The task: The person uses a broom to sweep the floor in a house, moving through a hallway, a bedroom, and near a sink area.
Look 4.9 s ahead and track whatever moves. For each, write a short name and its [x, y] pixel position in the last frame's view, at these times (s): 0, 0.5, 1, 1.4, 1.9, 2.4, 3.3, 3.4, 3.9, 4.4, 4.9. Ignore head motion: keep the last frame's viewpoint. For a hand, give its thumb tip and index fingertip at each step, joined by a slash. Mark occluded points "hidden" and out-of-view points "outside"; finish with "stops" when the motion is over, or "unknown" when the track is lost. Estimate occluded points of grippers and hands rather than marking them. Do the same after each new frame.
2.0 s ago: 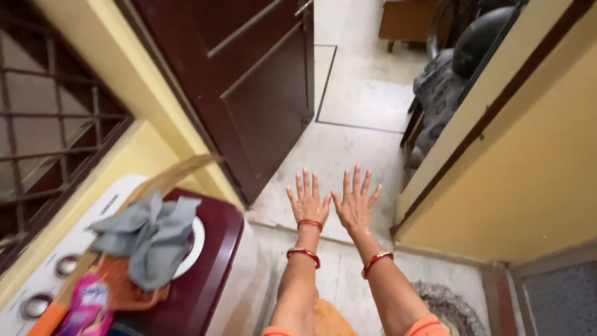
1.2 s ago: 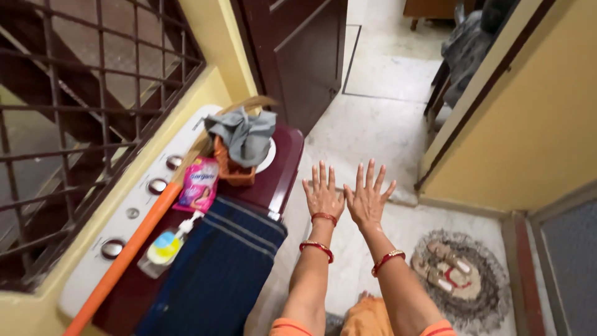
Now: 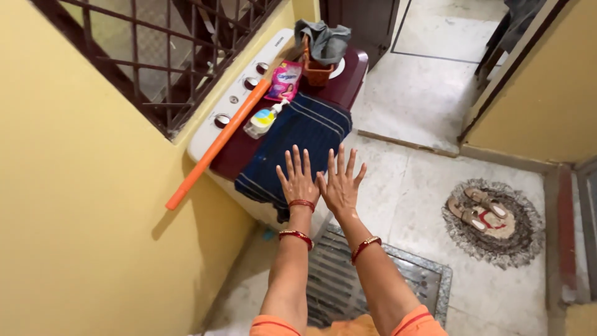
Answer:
grass broom with orange handle: [254, 98] [254, 98] [254, 98] [254, 98] [254, 98] [269, 99] [301, 50] [317, 54] [344, 49] [259, 59] [149, 117]
left hand: [319, 172]/[304, 149] [253, 187]/[237, 164] [221, 202]/[206, 183] [218, 198]/[210, 179] [232, 177]/[227, 162] [231, 180]/[234, 187] [254, 183]/[252, 183] [269, 185]/[265, 185] [281, 216]/[274, 209] [251, 257]/[246, 248] [193, 324]/[188, 320]
right hand: [318, 173]/[333, 150] [249, 187]/[263, 167] [212, 206]/[225, 184] [211, 201]/[230, 181] [225, 176]/[247, 164] [226, 178]/[242, 166] [249, 166]/[263, 161] [262, 170]/[275, 165] [268, 194]/[285, 183] [224, 240]/[240, 224] [161, 316]/[176, 295]

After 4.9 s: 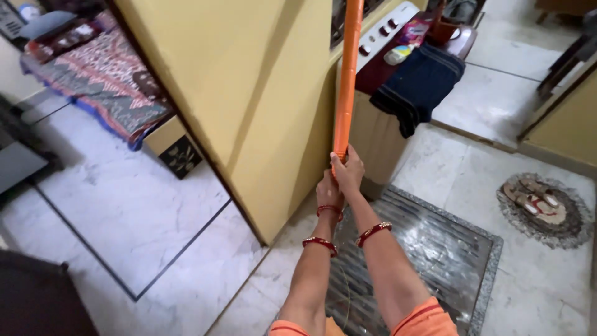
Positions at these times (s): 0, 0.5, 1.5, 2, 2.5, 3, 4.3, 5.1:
grass broom with orange handle: [354, 14] [296, 43] [101, 155] outside outside [21, 182] [159, 81] [222, 41]
left hand: [343, 175]/[334, 175] [306, 213]/[299, 211] outside outside [127, 332]/[130, 325] [148, 262]/[146, 265] [183, 150]/[181, 156] [222, 102]/[220, 105]
right hand: [333, 154]/[341, 146] [295, 195]/[304, 179] [158, 332]/[167, 303] outside outside/[114, 307] [133, 253]/[142, 253] [179, 142]/[185, 148] [222, 94]/[224, 101]

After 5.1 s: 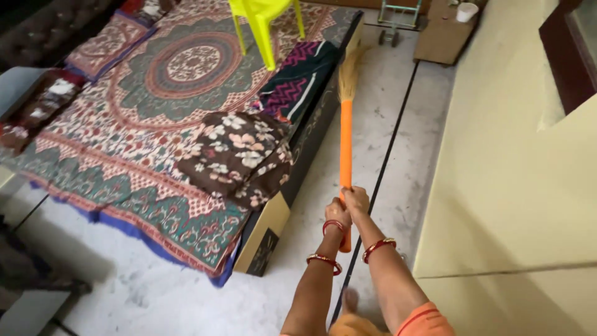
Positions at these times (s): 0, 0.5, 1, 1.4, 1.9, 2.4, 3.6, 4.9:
grass broom with orange handle: [346, 116] [368, 65] [378, 26] outside outside outside outside outside
left hand: [350, 203]/[343, 205] [374, 139]/[372, 150] [379, 78]/[377, 87] [393, 40]/[394, 50] [405, 15]/[401, 18] outside outside outside
right hand: [343, 188]/[345, 195] [373, 132]/[372, 135] [380, 81]/[380, 85] [396, 42]/[390, 48] [401, 13]/[398, 22] outside outside outside

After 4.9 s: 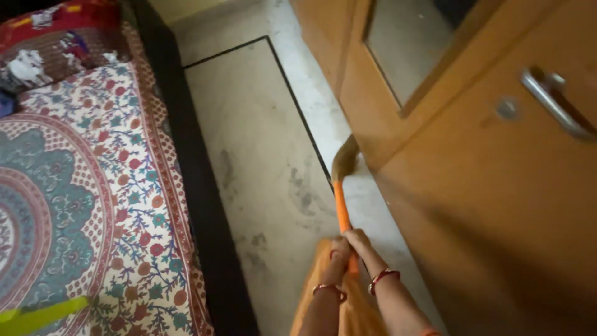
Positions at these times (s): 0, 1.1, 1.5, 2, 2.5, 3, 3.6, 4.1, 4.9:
grass broom with orange handle: [339, 192] [296, 123] [295, 84] [279, 79] [289, 41] [240, 32] [252, 19] [218, 52] [239, 124]
left hand: [342, 234]/[344, 238] [320, 157]/[320, 157] [329, 121]/[320, 126] [305, 100]/[307, 104] [305, 73]/[306, 79] [283, 49]/[285, 54] [271, 40]/[275, 44] [255, 55]/[258, 58] [272, 110]/[276, 112]
right hand: [340, 229]/[345, 237] [310, 159]/[311, 163] [320, 124]/[318, 125] [300, 109]/[300, 113] [302, 72]/[302, 75] [278, 49]/[275, 54] [270, 39]/[270, 43] [254, 57]/[254, 61] [275, 116]/[277, 117]

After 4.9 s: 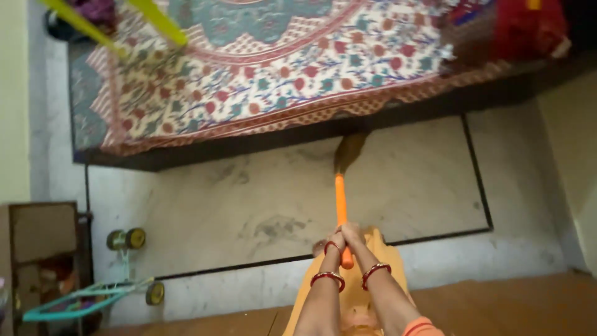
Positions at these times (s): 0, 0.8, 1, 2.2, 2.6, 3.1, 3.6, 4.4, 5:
grass broom with orange handle: [340, 185] [253, 207] [289, 212] [200, 283] [235, 280] [168, 253] [177, 241] [89, 203] [77, 178]
left hand: [345, 226]/[346, 228] [289, 241]/[293, 244] [299, 250]/[302, 250] [244, 268]/[249, 254] [259, 249]/[265, 240] [213, 240]/[220, 233] [201, 226]/[209, 220] [128, 209]/[137, 205] [97, 185]/[107, 182]
right hand: [336, 228]/[337, 229] [284, 244]/[284, 244] [298, 249]/[298, 252] [249, 277]/[249, 276] [263, 267]/[265, 266] [209, 258]/[210, 253] [209, 234]/[217, 234] [132, 214]/[139, 207] [99, 191]/[111, 186]

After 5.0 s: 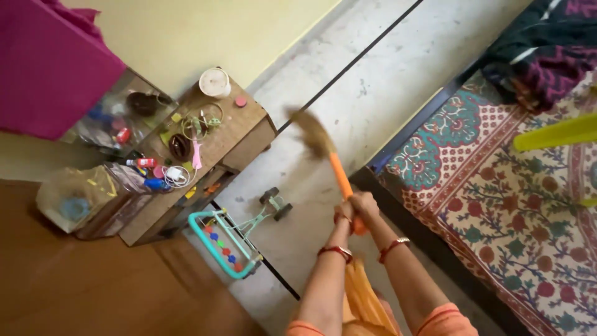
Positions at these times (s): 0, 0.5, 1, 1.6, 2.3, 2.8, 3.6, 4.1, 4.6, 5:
grass broom with orange handle: [336, 163] [309, 157] [311, 103] [366, 67] [349, 90] [396, 86] [381, 12] [417, 22] outside outside
left hand: [345, 191]/[347, 190] [335, 175]/[338, 176] [345, 135]/[346, 137] [370, 98]/[370, 102] [320, 109]/[317, 115] [359, 117]/[356, 122] [392, 59]/[387, 63] [437, 46]/[438, 54] [424, 3]/[433, 7] outside
right hand: [346, 201]/[350, 200] [335, 174]/[338, 184] [335, 145]/[342, 153] [366, 107]/[372, 121] [321, 102]/[317, 107] [361, 111]/[358, 119] [381, 68]/[382, 77] [428, 55]/[433, 66] [418, 14]/[417, 24] outside/[459, 10]

